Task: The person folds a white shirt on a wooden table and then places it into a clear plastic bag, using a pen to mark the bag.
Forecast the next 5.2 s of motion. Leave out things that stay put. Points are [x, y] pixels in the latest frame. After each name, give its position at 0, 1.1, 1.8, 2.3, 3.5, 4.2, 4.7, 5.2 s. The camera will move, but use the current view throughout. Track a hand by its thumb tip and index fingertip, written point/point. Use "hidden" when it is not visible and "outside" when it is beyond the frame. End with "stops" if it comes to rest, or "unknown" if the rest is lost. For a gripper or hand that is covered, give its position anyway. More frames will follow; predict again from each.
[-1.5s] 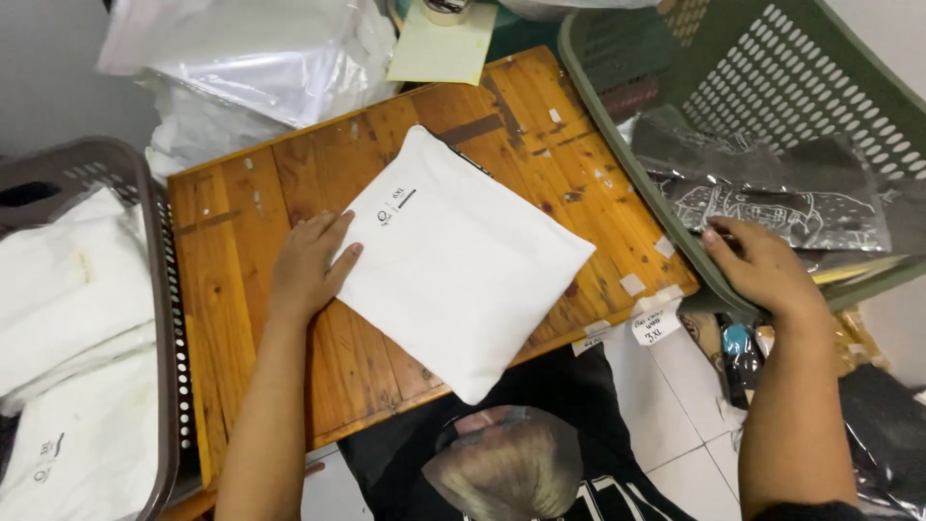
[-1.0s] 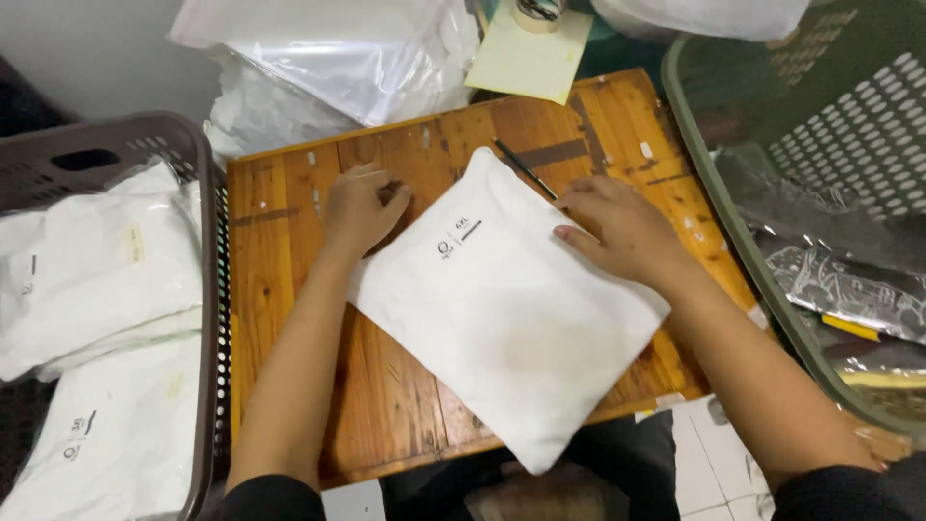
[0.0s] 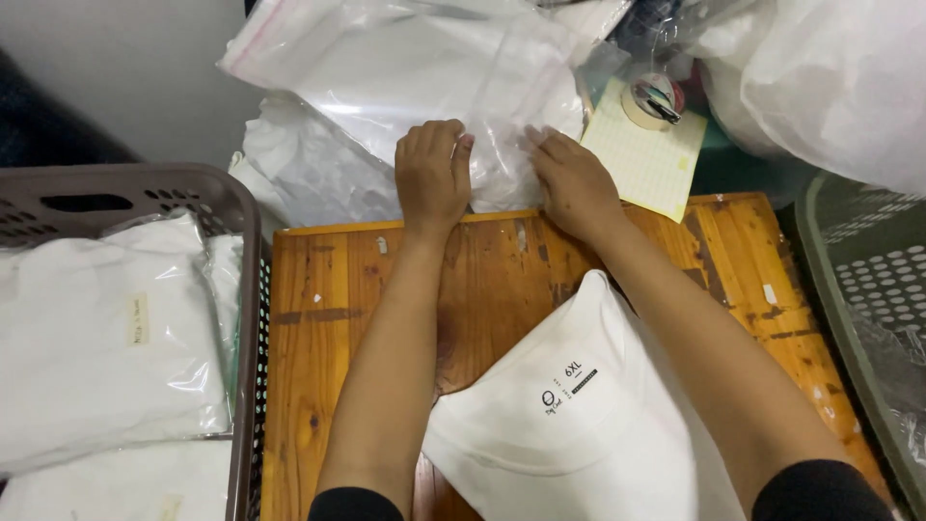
clear plastic bag: [420, 94] [635, 281] [719, 519] [594, 491] [521, 501] outside outside outside
left hand: [468, 135]/[463, 133] [483, 145]/[466, 107] [565, 515]/[525, 435] [428, 497]/[429, 443] outside outside outside outside
right hand: [539, 173]/[531, 161] [734, 349]/[715, 325] outside outside outside/[733, 494] outside outside outside

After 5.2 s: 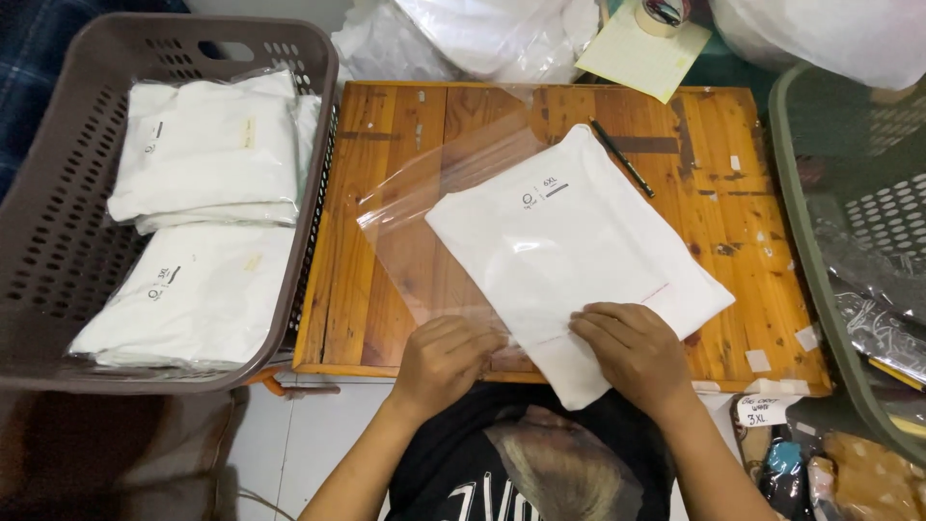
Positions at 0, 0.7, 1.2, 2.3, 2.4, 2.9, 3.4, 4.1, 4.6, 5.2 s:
folded white 6XL shirt: [577, 260] [577, 260] [577, 260] [577, 260] [577, 260] [569, 261] [569, 267] [582, 290] [641, 361] [598, 372]
clear plastic bag: [499, 239] [482, 231] [478, 231] [467, 216] [464, 219] [455, 209] [432, 202] [425, 190] [449, 169] [518, 172]
left hand: [496, 343]/[503, 341] [499, 335]/[504, 330] [475, 330]/[490, 322] [473, 317]/[483, 286] [474, 315]/[490, 283] [444, 293]/[444, 283] [422, 280]/[403, 277] [406, 254]/[383, 240] [438, 204]/[430, 185] [521, 228]/[469, 185]
right hand: [582, 326]/[570, 323] [562, 314]/[563, 304] [576, 309]/[575, 303] [571, 278]/[565, 275] [559, 286]/[554, 283] [647, 246]/[659, 211] [612, 194]/[635, 188] [603, 228]/[637, 225] [646, 301]/[661, 285] [565, 322]/[575, 301]

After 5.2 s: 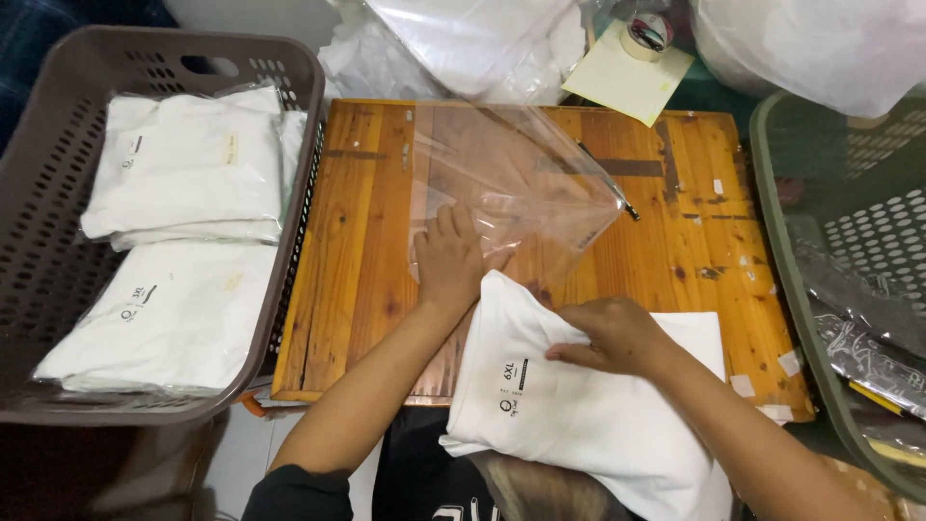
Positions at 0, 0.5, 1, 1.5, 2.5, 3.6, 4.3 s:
folded white 6XL shirt: [586, 398] [588, 407] [567, 396] [563, 361] [584, 352] [594, 347] [589, 337]
clear plastic bag: [506, 195] [458, 193] [481, 195] [460, 190] [489, 196] [474, 206] [474, 208]
left hand: [510, 251]/[458, 208] [455, 229]/[422, 194] [485, 246]/[445, 203] [476, 250]/[444, 202] [447, 249]/[448, 225] [421, 304]/[416, 268] [429, 314]/[416, 312]
right hand: [553, 348]/[563, 327] [550, 343]/[560, 326] [532, 333]/[541, 318] [566, 263]/[583, 274] [601, 263]/[621, 269] [532, 399]/[490, 356] [501, 358]/[475, 326]

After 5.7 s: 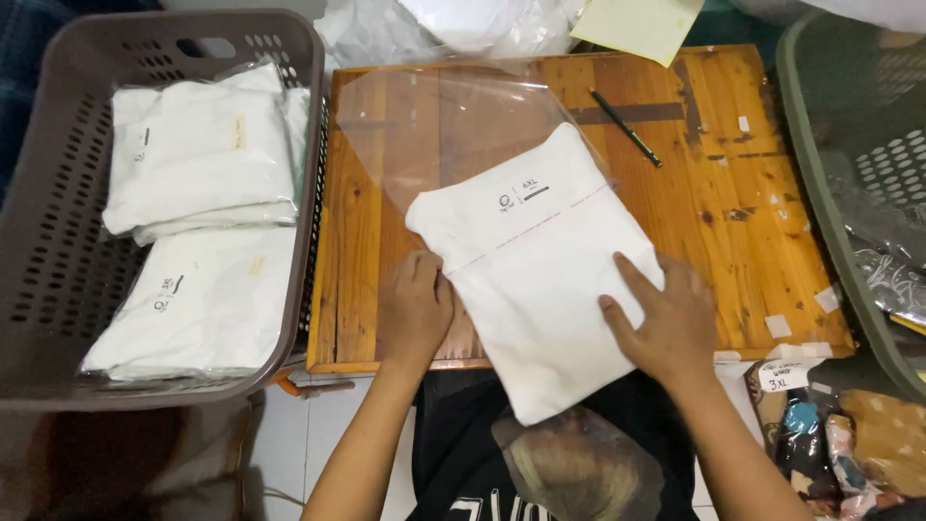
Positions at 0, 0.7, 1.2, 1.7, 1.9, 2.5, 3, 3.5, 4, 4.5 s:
folded white 6XL shirt: [538, 272] [516, 321] [516, 321] [516, 321] [516, 321] [516, 321] [516, 327] [509, 320] stops
clear plastic bag: [475, 166] [486, 170] [490, 177] [503, 229] [508, 251] [509, 282] [513, 288] [505, 264] stops
left hand: [437, 278]/[438, 273] [383, 248]/[384, 244] [397, 270]/[391, 264] [404, 338]/[399, 333] [412, 371]/[405, 368] [406, 376]/[391, 368] [417, 230]/[405, 215] [424, 225]/[358, 186] [426, 290]/[389, 249] [406, 386]/[412, 405]
right hand: [604, 301]/[618, 258] [604, 219]/[601, 211] [605, 240]/[602, 222] [629, 304]/[622, 285] [638, 333]/[632, 313] [649, 319]/[641, 307] [577, 203]/[583, 185] [578, 211]/[600, 175] [585, 305]/[599, 255] [632, 346]/[634, 336]

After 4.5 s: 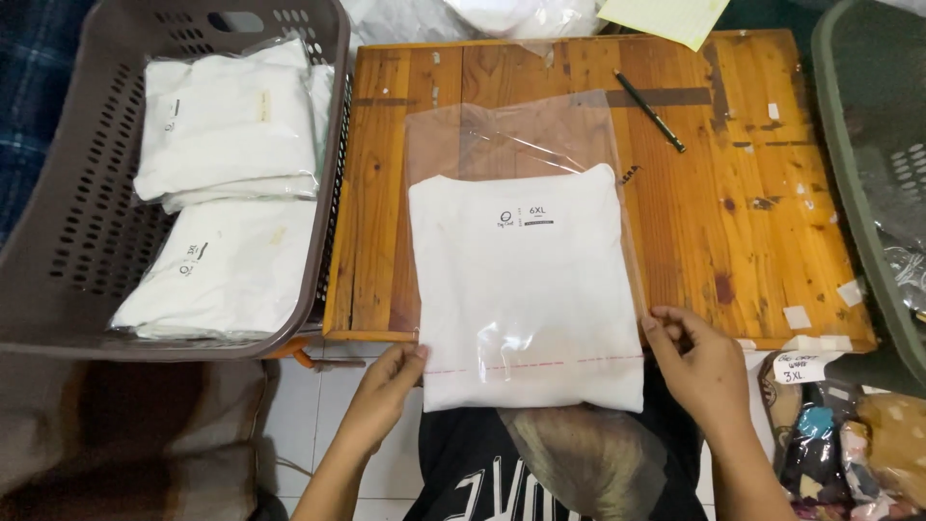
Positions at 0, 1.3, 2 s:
folded white 6XL shirt: [525, 289] [532, 296] [520, 234]
clear plastic bag: [521, 239] [523, 242] [509, 199]
left hand: [423, 352]/[428, 372] [478, 389]/[477, 356] [503, 357]/[528, 304]
right hand: [650, 325]/[652, 316] [631, 367]/[630, 343] [541, 367]/[570, 285]

